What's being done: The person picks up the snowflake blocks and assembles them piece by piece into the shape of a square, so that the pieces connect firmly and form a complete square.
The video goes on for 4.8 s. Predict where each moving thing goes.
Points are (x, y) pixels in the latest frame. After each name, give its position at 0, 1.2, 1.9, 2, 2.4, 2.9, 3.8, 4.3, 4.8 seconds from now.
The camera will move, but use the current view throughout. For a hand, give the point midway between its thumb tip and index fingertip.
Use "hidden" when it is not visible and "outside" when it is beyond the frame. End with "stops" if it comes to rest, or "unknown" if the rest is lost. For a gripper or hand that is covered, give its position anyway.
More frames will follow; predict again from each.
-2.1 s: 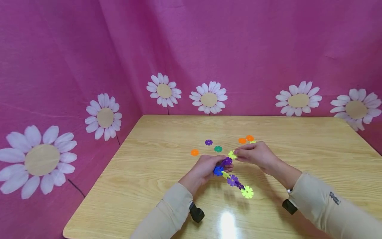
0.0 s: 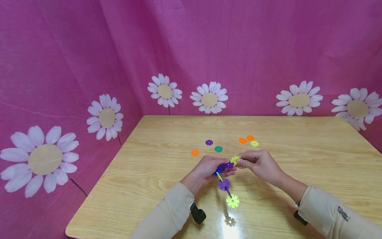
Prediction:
orange snowflake block: (243, 141) (243, 141) (243, 141) (243, 141) (242, 140) (240, 143) (237, 151) (236, 156) (239, 158)
right hand: (237, 160) (236, 159) (245, 140) (244, 139) (243, 140) (242, 139) (240, 147) (239, 152) (243, 154)

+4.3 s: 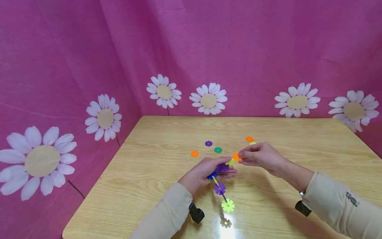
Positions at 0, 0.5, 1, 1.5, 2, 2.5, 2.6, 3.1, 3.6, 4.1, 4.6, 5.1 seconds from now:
multicolored snowflake block assembly: (217, 183) (217, 185) (218, 185) (219, 187) (219, 191) (217, 194) (217, 194) (217, 194) (215, 193) stops
yellow snowflake block: (230, 162) (232, 163) (234, 164) (234, 165) (233, 170) (231, 172) (231, 172) (229, 170) (226, 171) stops
orange snowflake block: (237, 157) (239, 160) (240, 161) (240, 163) (240, 167) (238, 169) (238, 169) (235, 167) (233, 168) stops
left hand: (233, 158) (234, 160) (237, 160) (237, 162) (235, 163) (239, 167) (239, 167) (235, 165) (233, 166) (230, 166) stops
right hand: (239, 153) (243, 155) (242, 157) (241, 158) (242, 162) (240, 164) (239, 164) (252, 147) (256, 144) stops

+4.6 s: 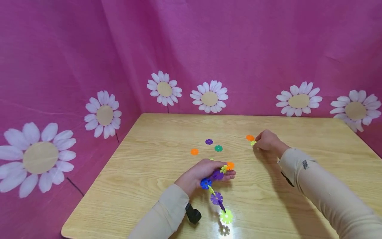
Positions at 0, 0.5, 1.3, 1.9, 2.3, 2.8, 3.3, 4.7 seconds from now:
multicolored snowflake block assembly: (213, 192) (214, 191) (219, 187) (223, 190) (224, 190) (221, 190) (220, 189) (235, 199)
yellow snowflake block: (224, 169) (225, 168) (224, 164) (229, 166) (229, 167) (228, 166) (228, 166) (232, 175)
yellow snowflake block: (253, 143) (257, 143) (248, 155) (242, 166) (241, 166) (238, 165) (238, 164) (241, 169)
left hand: (230, 164) (231, 163) (230, 158) (234, 160) (235, 160) (234, 160) (233, 159) (240, 162)
right hand: (254, 144) (257, 145) (248, 155) (243, 167) (242, 166) (238, 164) (239, 165) (242, 168)

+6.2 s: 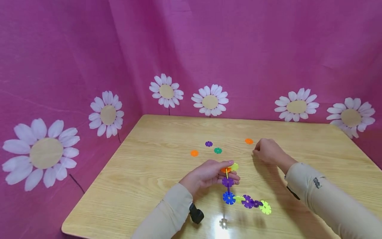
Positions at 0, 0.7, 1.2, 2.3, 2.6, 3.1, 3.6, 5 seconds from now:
multicolored snowflake block assembly: (232, 197) (231, 197) (232, 197) (235, 196) (235, 196) (235, 198) (234, 198) (240, 197)
orange snowflake block: (249, 141) (248, 140) (249, 143) (243, 162) (244, 165) stops
right hand: (253, 151) (248, 141) (251, 142) (245, 157) (247, 160) (247, 160) (246, 160) (246, 164)

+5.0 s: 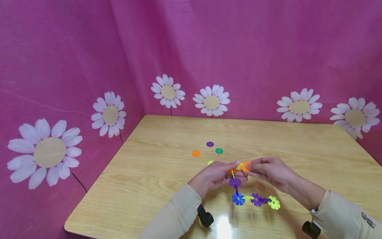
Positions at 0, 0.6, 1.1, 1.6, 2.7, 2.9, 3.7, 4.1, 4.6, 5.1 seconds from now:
multicolored snowflake block assembly: (241, 198) (239, 193) (236, 189) (236, 194) (230, 195) (225, 196) (212, 196) stops
yellow snowflake block: (233, 175) (230, 169) (228, 165) (229, 170) (223, 172) (218, 174) (207, 174) stops
orange snowflake block: (232, 171) (229, 166) (227, 162) (227, 167) (222, 168) (217, 170) (206, 170) stops
yellow snowflake block: (239, 166) (236, 162) (234, 158) (235, 162) (229, 165) (225, 167) (214, 168) stops
orange snowflake block: (246, 167) (242, 162) (240, 157) (240, 160) (235, 164) (232, 165) (220, 166) stops
dark blue snowflake block: hidden hidden hidden hidden hidden hidden (219, 171) (222, 168) (226, 165) (232, 164)
left hand: (242, 164) (239, 159) (238, 155) (238, 160) (232, 162) (228, 163) (217, 165) stops
right hand: (247, 164) (244, 158) (242, 154) (242, 157) (237, 158) (235, 157) (221, 166) (222, 166) (228, 163) (234, 161)

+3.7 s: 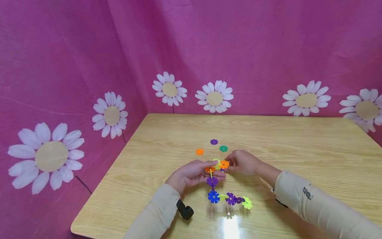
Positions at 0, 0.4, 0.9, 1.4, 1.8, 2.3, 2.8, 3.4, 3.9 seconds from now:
multicolored snowflake block assembly: (217, 196) (217, 196) (217, 196) (218, 195) (218, 196) (221, 197) (225, 197) (222, 196) (221, 197)
dark blue snowflake block: (223, 170) (226, 167) (230, 164) (237, 163) stops
right hand: (226, 165) (227, 165) (232, 161) (238, 160) (238, 161) (239, 163) (240, 165) (238, 160) (225, 155)

